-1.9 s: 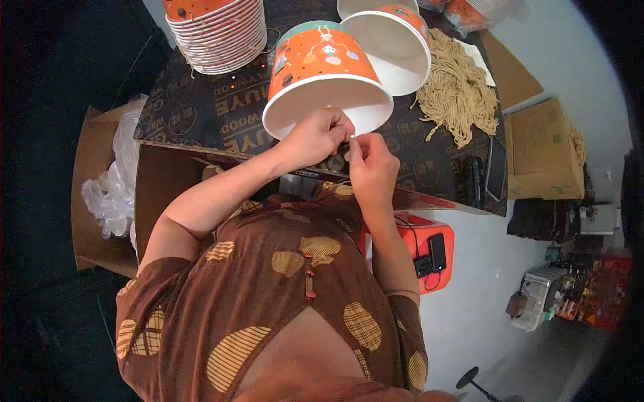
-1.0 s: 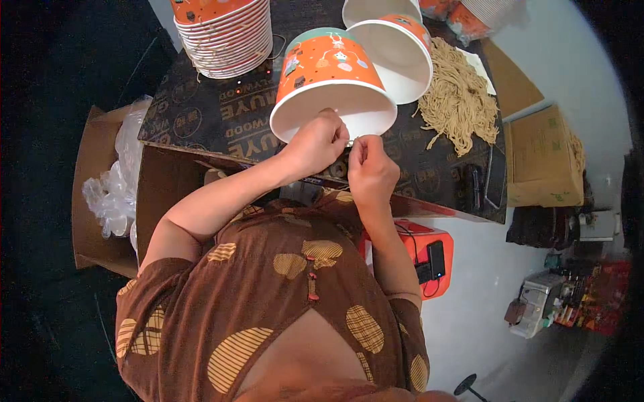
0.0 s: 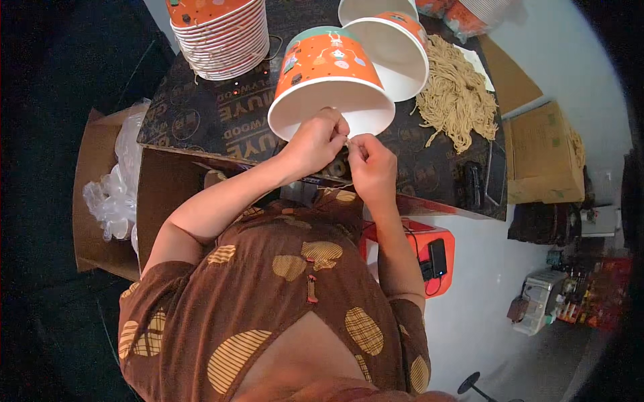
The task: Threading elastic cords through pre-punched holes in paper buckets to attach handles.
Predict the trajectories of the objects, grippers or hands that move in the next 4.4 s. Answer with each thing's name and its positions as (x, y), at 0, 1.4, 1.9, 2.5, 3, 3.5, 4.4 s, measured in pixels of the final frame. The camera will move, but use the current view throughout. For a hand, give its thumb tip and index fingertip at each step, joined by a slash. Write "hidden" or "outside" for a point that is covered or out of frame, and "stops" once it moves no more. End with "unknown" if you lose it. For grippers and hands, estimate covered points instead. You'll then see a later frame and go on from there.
orange Halloween paper bucket: (330, 82) (333, 80) (326, 81) (369, 74) (315, 78) (315, 90) (297, 78)
tan elastic cord: (348, 143) (353, 152) (364, 156) (378, 162) (338, 169) (338, 184) (327, 173)
left hand: (340, 136)/(340, 134) (336, 135)/(336, 135) (371, 164)/(368, 147) (320, 46)/(318, 40) (287, 110)/(304, 109) (285, 122)/(301, 120) (277, 109)/(292, 109)
right hand: (353, 146)/(354, 144) (361, 163)/(367, 164) (361, 169)/(365, 168) (365, 194)/(364, 187) (400, 200)/(398, 187) (423, 184)/(421, 171) (411, 164)/(411, 149)

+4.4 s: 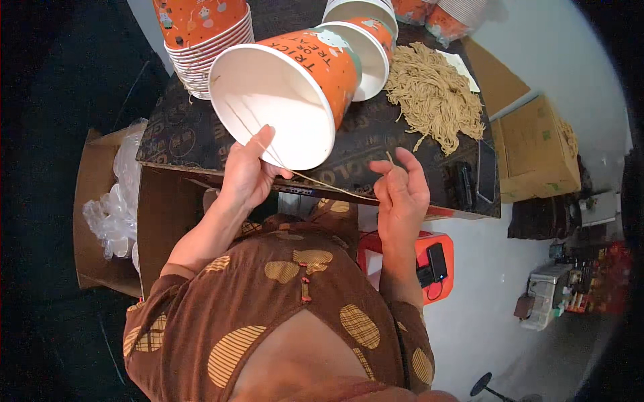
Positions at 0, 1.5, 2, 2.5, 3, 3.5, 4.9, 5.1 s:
orange Halloween paper bucket: (284, 94) (312, 102) (313, 103) (312, 104) (304, 99) (310, 101) (325, 96) (324, 97)
tan elastic cord: (317, 182) (314, 184) (315, 185) (314, 186) (311, 174) (296, 187) (321, 175) (322, 176)
left hand: (267, 125)/(281, 124) (291, 135)/(307, 135) (296, 135)/(308, 134) (294, 134)/(308, 135) (288, 130)/(301, 128) (318, 168)/(327, 194) (348, 133)/(346, 140) (351, 131)/(352, 138)
right hand: (397, 167)/(396, 154) (357, 169)/(356, 167) (355, 168)/(353, 165) (351, 166)/(350, 166) (351, 152)/(357, 154) (357, 137)/(360, 145) (364, 136)/(368, 148) (363, 137)/(365, 144)

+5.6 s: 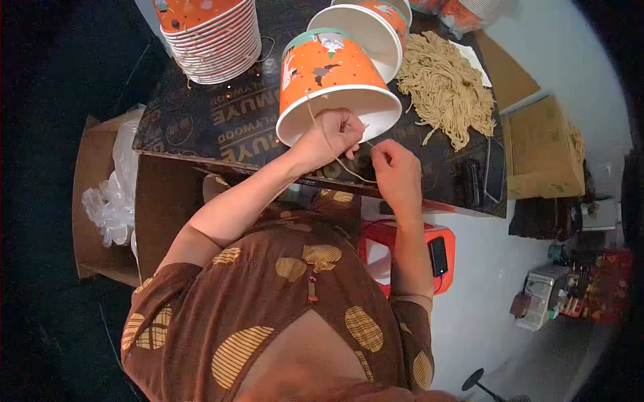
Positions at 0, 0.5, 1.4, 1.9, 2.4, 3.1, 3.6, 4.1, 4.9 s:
tan elastic cord: (339, 161) (332, 150) (324, 161) (312, 162) (315, 167) (310, 168) (307, 169) (307, 168) (333, 169)
left hand: (362, 131)/(360, 136) (362, 132)/(359, 133) (354, 132)/(355, 138) (353, 142)/(354, 141) (357, 134)/(359, 126) (356, 137)/(356, 131) (352, 134)/(349, 136) (343, 133)/(340, 137) (356, 147)/(356, 142)
right hand: (374, 148)/(378, 153) (356, 151)/(356, 147) (367, 138)/(372, 137) (373, 142)/(374, 137) (370, 135)/(370, 124) (367, 140)/(362, 129) (363, 141)/(366, 142) (366, 161)/(369, 149) (368, 151)/(370, 150)

